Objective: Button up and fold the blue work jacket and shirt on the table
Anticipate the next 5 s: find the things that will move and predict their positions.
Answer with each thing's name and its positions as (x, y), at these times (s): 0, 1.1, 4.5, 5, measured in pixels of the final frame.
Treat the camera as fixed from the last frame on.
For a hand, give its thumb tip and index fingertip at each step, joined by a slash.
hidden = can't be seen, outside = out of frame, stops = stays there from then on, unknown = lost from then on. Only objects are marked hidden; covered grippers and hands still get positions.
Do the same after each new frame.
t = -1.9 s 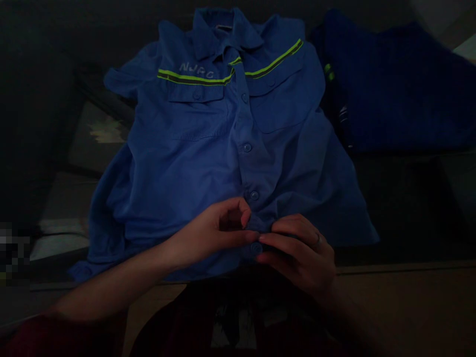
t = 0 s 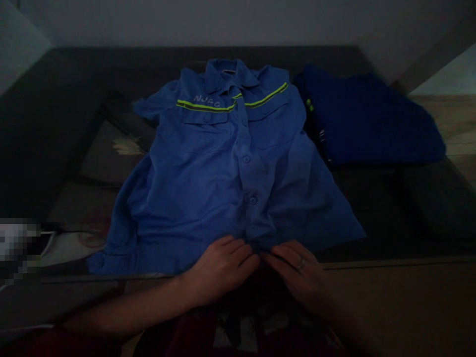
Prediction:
left hand: (253, 261)/(250, 267) (102, 274)/(120, 236) unknown
right hand: (274, 263)/(260, 257) (351, 229)/(347, 204) unknown

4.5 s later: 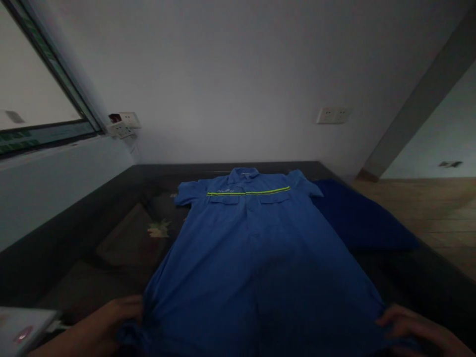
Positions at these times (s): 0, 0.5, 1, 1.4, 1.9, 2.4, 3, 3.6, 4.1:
blue short-sleeved work shirt with neon stripe: hidden hidden (245, 258) (245, 258) (233, 234) (228, 233) (235, 245) (234, 243) (240, 246)

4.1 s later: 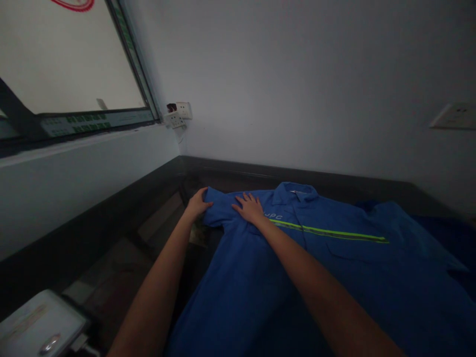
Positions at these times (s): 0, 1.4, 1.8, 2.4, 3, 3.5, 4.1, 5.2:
blue short-sleeved work shirt with neon stripe: (292, 286) (300, 286) (307, 284) (297, 276) (301, 280) (294, 275) (296, 270) (302, 272)
right hand: (232, 204)/(237, 197) (430, 231)/(439, 240) (446, 230)/(446, 230) outside/(475, 244) (358, 209)/(351, 204) (314, 189)/(313, 188) (321, 189)/(315, 186) (315, 199)/(313, 190)

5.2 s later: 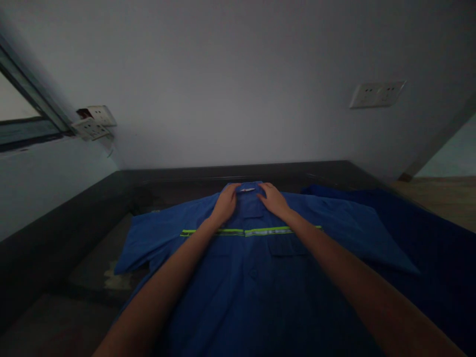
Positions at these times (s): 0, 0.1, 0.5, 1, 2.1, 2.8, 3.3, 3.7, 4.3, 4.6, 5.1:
blue short-sleeved work shirt with neon stripe: (251, 283) (250, 282) (251, 282) (251, 284) (252, 294) (252, 294) (250, 297) (249, 299) stops
left hand: (235, 195)/(240, 187) (229, 196)/(230, 186) (221, 194)/(222, 186) (210, 197)/(211, 198) (196, 210)/(199, 202) (170, 209)/(175, 198) (139, 222)/(130, 229) unknown
right hand: (260, 195)/(259, 186) (255, 200)/(257, 189) (265, 192)/(264, 186) (271, 197)/(267, 193) (278, 208)/(279, 200) (279, 209)/(280, 200) (275, 205)/(273, 201) (146, 271)/(141, 252) (139, 262)/(177, 218) (199, 241)/(210, 233) (213, 222)/(217, 213)

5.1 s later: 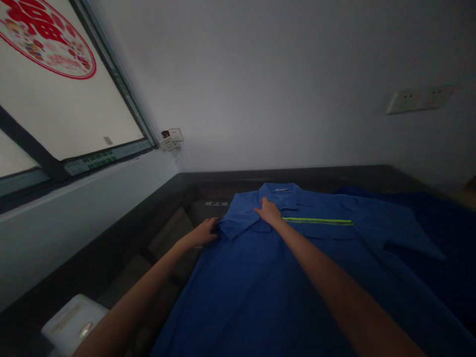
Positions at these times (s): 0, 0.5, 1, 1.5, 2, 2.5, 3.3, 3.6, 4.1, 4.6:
blue short-sleeved work shirt with neon stripe: (286, 270) (288, 271) (283, 265) (281, 266) (281, 267) (280, 262) (280, 265) (280, 265) (287, 281) (288, 285)
left hand: (217, 236)/(221, 221) (215, 231)/(218, 229) (228, 240)/(235, 227) (227, 246)/(239, 235) (225, 237)/(231, 234) (225, 237)/(227, 237) (221, 243)/(227, 228) (214, 230)/(215, 217) (223, 232)/(224, 227) (219, 228)/(219, 228)
right hand: (257, 210)/(260, 204) (265, 208)/(260, 204) (231, 208)/(230, 204) (235, 200)/(236, 194) (240, 198)/(243, 197) (237, 197)/(239, 195) (224, 208)/(228, 200) (227, 207)/(230, 197) (246, 246)/(239, 236) (238, 236)/(235, 238)

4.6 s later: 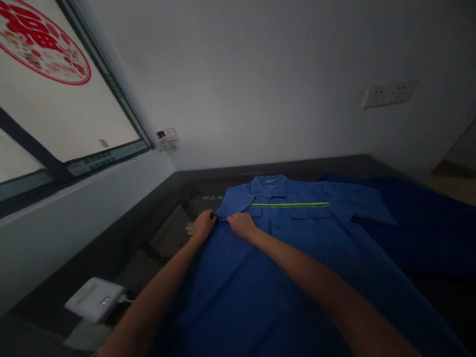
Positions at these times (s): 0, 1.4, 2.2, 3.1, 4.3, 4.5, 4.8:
blue short-sleeved work shirt with neon stripe: (275, 258) (279, 258) (280, 248) (281, 237) (278, 246) stops
left hand: (215, 216)/(215, 217) (215, 227)/(221, 219) (261, 198)/(262, 191) (376, 196)/(371, 188) (290, 198)/(292, 190) (296, 191)/(295, 185) (323, 191)/(323, 185)
right hand: (232, 221)/(229, 222) (237, 240)/(233, 227) (384, 220)/(379, 222) (388, 221)/(395, 226) (321, 226)/(313, 223) (339, 220)/(331, 218) (348, 222)/(343, 219)

